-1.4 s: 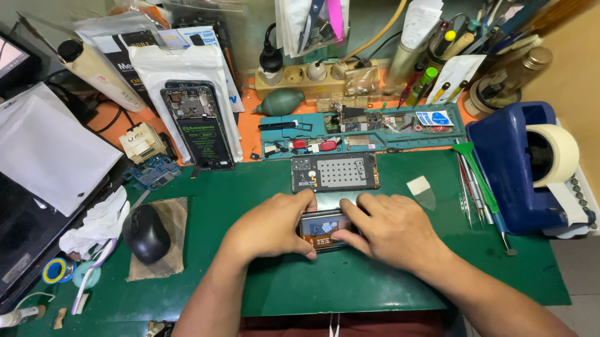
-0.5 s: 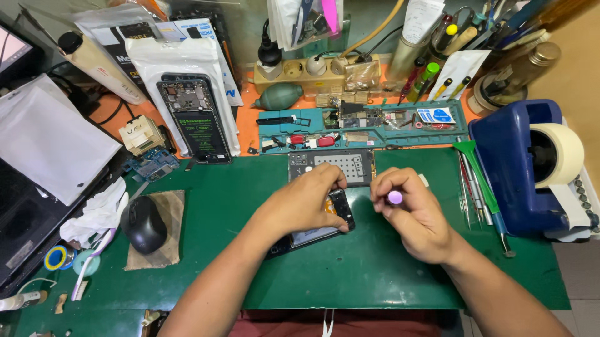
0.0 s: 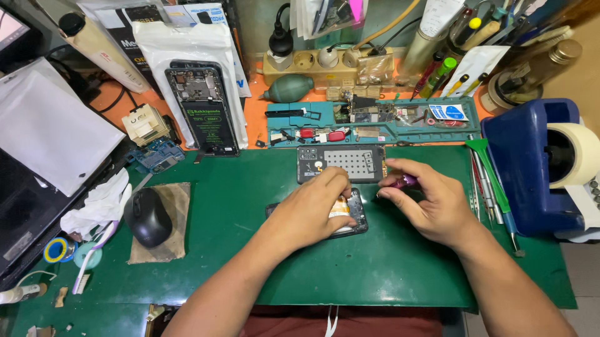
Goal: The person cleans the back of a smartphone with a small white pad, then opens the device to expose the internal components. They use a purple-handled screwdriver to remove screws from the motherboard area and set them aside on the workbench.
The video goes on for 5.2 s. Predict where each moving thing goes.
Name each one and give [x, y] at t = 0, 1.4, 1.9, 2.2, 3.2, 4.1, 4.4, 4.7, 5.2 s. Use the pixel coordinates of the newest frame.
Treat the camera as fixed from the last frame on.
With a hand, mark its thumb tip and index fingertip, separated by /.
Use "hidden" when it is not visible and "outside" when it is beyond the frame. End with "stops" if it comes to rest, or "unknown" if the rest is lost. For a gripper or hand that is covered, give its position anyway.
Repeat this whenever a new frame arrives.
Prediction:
purple-handled screwdriver: [397, 184] [380, 172] [382, 170] [385, 171] [383, 171] [369, 175] [370, 173] [370, 173] [378, 190]
left hand: [349, 227]/[345, 198] [358, 232]/[356, 199] [375, 224]/[371, 200] [371, 223]/[368, 207] [354, 235]/[337, 210] [352, 236]/[335, 212] [353, 236]/[336, 212] [354, 236]/[337, 212] [353, 233]/[342, 208]
right hand: [385, 189]/[388, 161] [372, 180]/[377, 153] [374, 174]/[380, 152] [375, 175]/[382, 147] [374, 180]/[397, 143] [363, 180]/[362, 158] [365, 180]/[369, 158] [367, 180]/[374, 148] [373, 197]/[374, 165]

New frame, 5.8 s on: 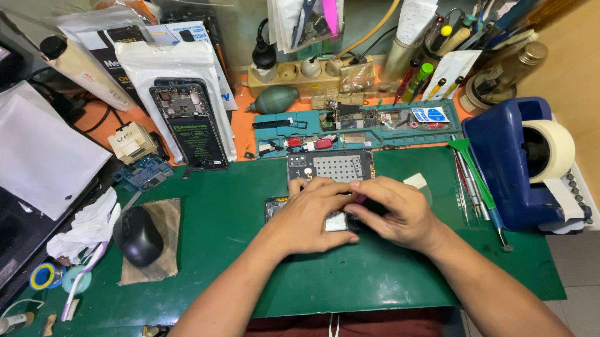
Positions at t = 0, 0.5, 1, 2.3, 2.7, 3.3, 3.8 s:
left hand: [355, 241]/[355, 205] [362, 227]/[351, 209] stops
right hand: [352, 206]/[349, 183] [355, 210]/[354, 181] [364, 201]/[357, 169] [360, 199]/[357, 179] [356, 205]/[352, 178] [367, 198]/[359, 182] [359, 203]/[357, 176]

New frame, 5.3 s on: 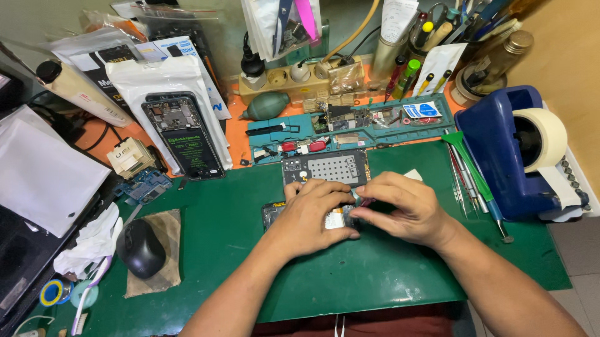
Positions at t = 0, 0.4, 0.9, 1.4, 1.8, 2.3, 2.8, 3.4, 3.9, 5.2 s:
purple-handled screwdriver: [364, 203] [361, 202] [362, 200] [365, 195] [357, 213] [352, 226] [364, 229] [366, 219] [368, 211] [368, 212]
left hand: [354, 236]/[352, 204] [356, 237]/[353, 204] [358, 240]/[353, 204] [354, 248]/[352, 205] [354, 246]/[351, 207] [350, 239]/[351, 206] [351, 237]/[352, 204] [349, 238]/[352, 205] [356, 241]/[354, 204] [358, 242]/[359, 205]
right hand: [353, 209]/[355, 193] [353, 208]/[352, 192] [363, 208]/[355, 185] [363, 202]/[356, 175] [357, 219]/[347, 195] [354, 233]/[336, 219] [363, 232]/[346, 225] [349, 237]/[333, 221] [365, 219]/[352, 189] [361, 225]/[350, 194]

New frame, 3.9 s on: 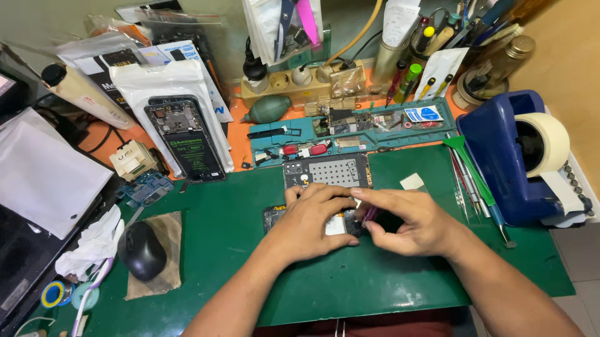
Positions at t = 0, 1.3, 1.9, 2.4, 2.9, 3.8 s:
open black smartphone with white and orange battery: [312, 221] [312, 224] [312, 222] [314, 223] [312, 221] [316, 234]
purple-handled screwdriver: [368, 215] [368, 216] [364, 226] [375, 202] [374, 191] [374, 175]
left hand: [357, 245]/[354, 208] [359, 246]/[359, 208] [359, 246]/[356, 209] [351, 252]/[354, 202] [323, 253]/[321, 198] [312, 272]/[310, 209]
right hand: [366, 223]/[352, 193] [361, 228]/[350, 198] [370, 242]/[346, 211] [367, 216]/[362, 169] [403, 188]/[398, 153] [335, 258]/[327, 211]

